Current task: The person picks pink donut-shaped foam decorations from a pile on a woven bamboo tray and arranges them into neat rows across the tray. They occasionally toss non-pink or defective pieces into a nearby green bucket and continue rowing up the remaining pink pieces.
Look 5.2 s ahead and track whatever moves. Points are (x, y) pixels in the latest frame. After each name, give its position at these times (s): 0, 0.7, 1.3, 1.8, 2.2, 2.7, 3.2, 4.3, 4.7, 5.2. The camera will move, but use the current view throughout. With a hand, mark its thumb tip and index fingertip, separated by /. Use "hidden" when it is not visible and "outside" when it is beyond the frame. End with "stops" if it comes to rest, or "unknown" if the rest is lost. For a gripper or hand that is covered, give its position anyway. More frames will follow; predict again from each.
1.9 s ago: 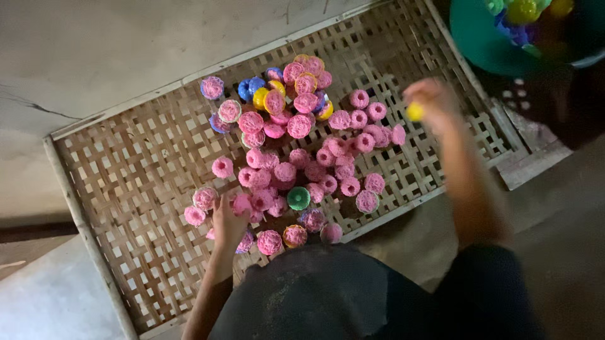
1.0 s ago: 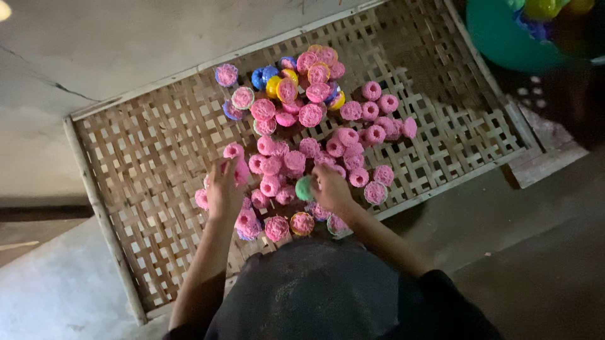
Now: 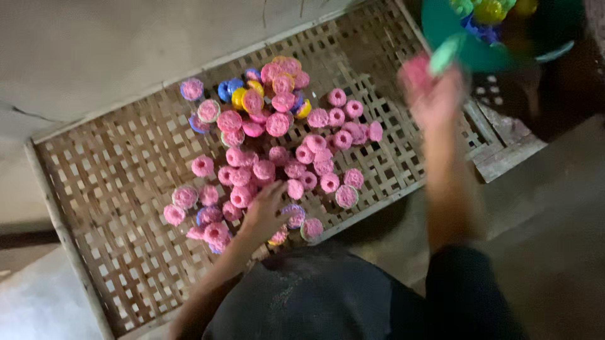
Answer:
yellow plastic mold: (277, 237) (235, 230) (190, 222) (244, 209) (395, 63) hidden hidden hidden hidden hidden
blue plastic mold: (293, 216) (272, 210) (274, 199) (267, 206) (424, 65) hidden hidden hidden hidden hidden
green plastic mold: (312, 229) (312, 229) (312, 229) (312, 229) (312, 229) (303, 217) (280, 207) (469, 18) hidden hidden
blue plastic mold: (208, 217) (208, 217) (208, 217) (208, 217) (196, 220) (161, 229) (113, 237) hidden hidden hidden
green plastic mold: (346, 196) (346, 196) (346, 196) (346, 196) (346, 196) (346, 196) (346, 196) (346, 196) (293, 223) (210, 228)
blue plastic mold: (220, 244) (220, 244) (220, 244) (220, 244) (220, 244) (220, 244) (220, 244) (220, 244) (154, 255) (117, 263)
left hand: (295, 213)/(284, 185) (233, 243)/(233, 220) (132, 257)/(121, 239) (204, 243)/(195, 211) (167, 244)/(154, 225) (167, 233)/(144, 218) (126, 241)/(107, 228) (159, 282)/(152, 264) (156, 262)/(153, 238) (115, 273)/(115, 245)
right hand: (438, 75)/(431, 69) (237, 232)/(238, 207) (212, 231)/(210, 214) (226, 229)/(217, 210) (412, 88)/(374, 79) (264, 246)/(257, 219) (213, 240)/(211, 224) (391, 66)/(424, 30) (289, 240)/(289, 219) (209, 234)/(208, 219)

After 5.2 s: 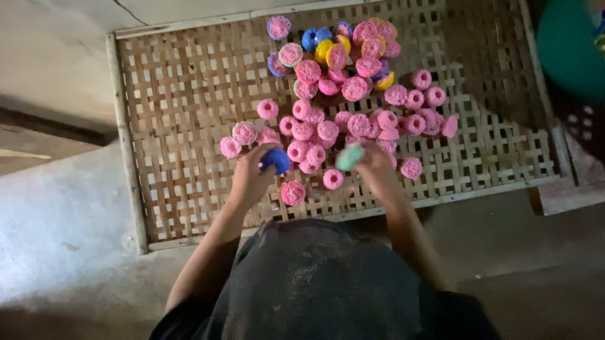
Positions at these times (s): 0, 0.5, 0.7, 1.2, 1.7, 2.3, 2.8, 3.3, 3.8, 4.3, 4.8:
green plastic mold: (350, 157) (338, 167) (344, 182) hidden hidden hidden hidden hidden hidden hidden hidden
blue plastic mold: (275, 161) (301, 164) (332, 183) hidden hidden hidden hidden hidden hidden hidden hidden
pink plastic mold: (293, 193) (293, 193) (293, 193) (296, 199) (304, 164) (320, 134) (334, 154) (346, 170) (374, 172) (472, 132) hidden
green plastic mold: (244, 133) (244, 133) (244, 133) (244, 133) (244, 133) (242, 131) (260, 132) (359, 142) (375, 173) (461, 143) hidden
left hand: (271, 168)/(277, 146) (294, 173)/(300, 147) (326, 205)/(324, 171) (306, 223)/(309, 200) (280, 189)/(271, 161) (210, 159)/(199, 129) (228, 153)/(226, 134) (347, 193)/(351, 166) (410, 198)/(398, 163) (435, 192)/(429, 151) (255, 159)/(245, 148)
right hand: (350, 161)/(348, 150) (339, 166)/(324, 159) (337, 195)/(336, 173) (601, 24)/(597, 3) (294, 172)/(291, 153) (302, 142)/(305, 125) (273, 176)/(274, 150) (383, 152)/(382, 136) (432, 172)/(411, 163) (534, 127)/(513, 123) (463, 44)/(458, 54)

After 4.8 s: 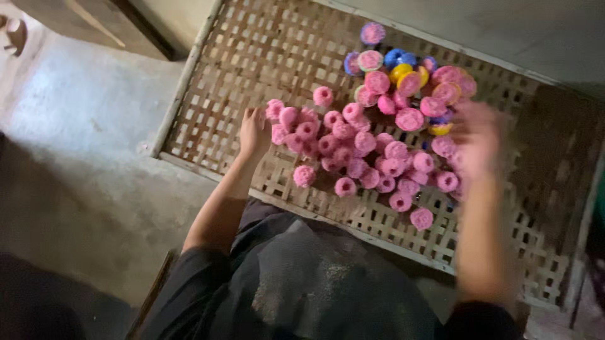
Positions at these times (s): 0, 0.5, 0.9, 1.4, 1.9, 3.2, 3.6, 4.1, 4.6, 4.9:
pink donut-shaped piece: (274, 110) (268, 106) (233, 63) (230, 24) outside outside stops
pink donut-shaped piece: (323, 96) (321, 108) (289, 68) (269, 27) (245, 0) outside stops
pink donut-shaped piece: hidden hidden hidden hidden hidden (184, 8) (184, 6) outside stops
pink donut-shaped piece: hidden hidden hidden hidden hidden (261, 38) (225, 8) outside outside outside
left hand: (271, 120)/(269, 108) (229, 75)/(225, 63) (183, 12)/(189, 7) outside outside (191, 19)/(188, 8) (183, 4)/outside outside outside (222, 78)/(231, 67)
right hand: (477, 113)/(470, 121) (276, 67)/(283, 59) (236, 14)/(240, 1) outside outside (256, 31)/(264, 17) outside outside outside (274, 77)/(274, 70)

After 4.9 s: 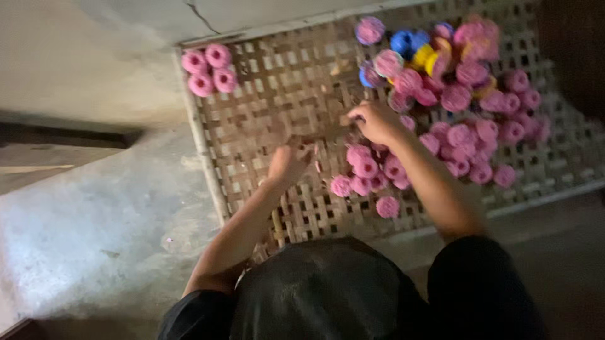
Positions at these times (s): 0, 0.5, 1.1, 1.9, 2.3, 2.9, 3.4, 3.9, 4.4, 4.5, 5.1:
pink donut-shaped piece: hidden (349, 157) (214, 124) (195, 101) (206, 103) (209, 98) (211, 106) stops
pink donut-shaped piece: hidden (376, 127) (247, 96) (234, 97) stops
pink donut-shaped piece: hidden hidden (233, 120) (246, 117) (249, 119) (226, 119) (213, 125) (219, 129) stops
pink donut-shaped piece: hidden hidden hidden hidden hidden hidden hidden (400, 169) (308, 161) (281, 149) (238, 121)
pink donut-shaped piece: hidden hidden hidden hidden hidden hidden hidden (347, 185) (269, 182) (272, 192) (222, 168)
pink donut-shaped piece: hidden hidden hidden hidden hidden hidden hidden (366, 187) (287, 179) (288, 182) (274, 185)
left hand: (308, 149)/(303, 133) (349, 156)/(339, 142) (219, 128)/(205, 114) (201, 106)/(188, 92) (204, 101)/(197, 95) (200, 97)/(192, 92) (209, 126)/(203, 122) (352, 193)/(339, 175) (273, 187)/(270, 178) (269, 196)/(267, 184) (225, 186)/(224, 170)
right hand: (354, 121)/(349, 114) (375, 128)/(378, 119) (240, 86)/(245, 81) (242, 113)/(248, 105) (246, 117)/(252, 107) (221, 113)/(232, 110) (246, 128)/(248, 111) (398, 157)/(392, 151) (310, 150)/(307, 144) (281, 136)/(279, 131) (244, 114)/(240, 105)

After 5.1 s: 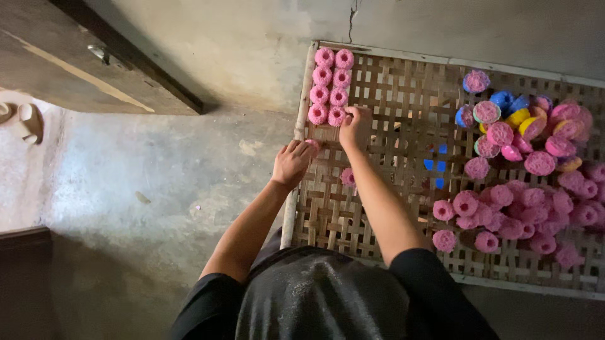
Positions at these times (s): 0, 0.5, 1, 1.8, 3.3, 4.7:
pink donut-shaped piece: (349, 177) (346, 176) (332, 139) (335, 144) stops
pink donut-shaped piece: (443, 211) (443, 211) (443, 211) hidden (311, 155) (314, 161)
pink donut-shaped piece: (465, 203) (465, 203) (465, 203) (467, 220) (331, 159) (333, 164)
left hand: (308, 162)/(314, 149) (310, 147)/(308, 139) (307, 133)/(303, 128) (419, 246)/(431, 237) (307, 151)/(300, 149) (406, 203)/(407, 193)
right hand: (346, 111)/(348, 103) (343, 175)/(348, 169) (332, 129)/(339, 129) (462, 223)/(471, 216) (330, 150)/(337, 150) (451, 203)/(456, 193)

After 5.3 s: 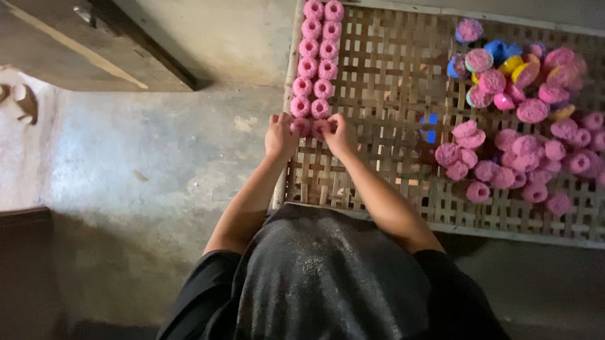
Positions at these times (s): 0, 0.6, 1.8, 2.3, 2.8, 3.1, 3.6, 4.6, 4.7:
pink donut-shaped piece: hidden hidden (405, 162) (395, 158) (395, 160) (398, 160) (394, 155) (294, 145) (295, 146)
pink donut-shaped piece: hidden hidden (450, 133) (450, 133) (450, 133) (450, 133) (454, 124) (317, 146) (315, 148)
pink donut-shaped piece: hidden hidden (456, 149) (407, 173) (413, 170) stops
pink plastic mold: (471, 137) (471, 137) (471, 137) (471, 137) (463, 135) outside hidden hidden hidden
left hand: (295, 125)/(290, 120) (304, 135)/(297, 122) (411, 163)/(417, 154) (394, 161)/(395, 146) (400, 161)/(401, 150) (391, 158)/(393, 145) (393, 157)/(391, 144) (294, 143)/(288, 136) (293, 147)/(286, 136)
right hand: (321, 124)/(328, 121) (426, 138)/(439, 127) (447, 155)/(462, 144) (406, 183)/(416, 153) (476, 141)/(494, 123) outside (455, 122)/(465, 113) (319, 146)/(326, 139) (341, 147)/(348, 138)

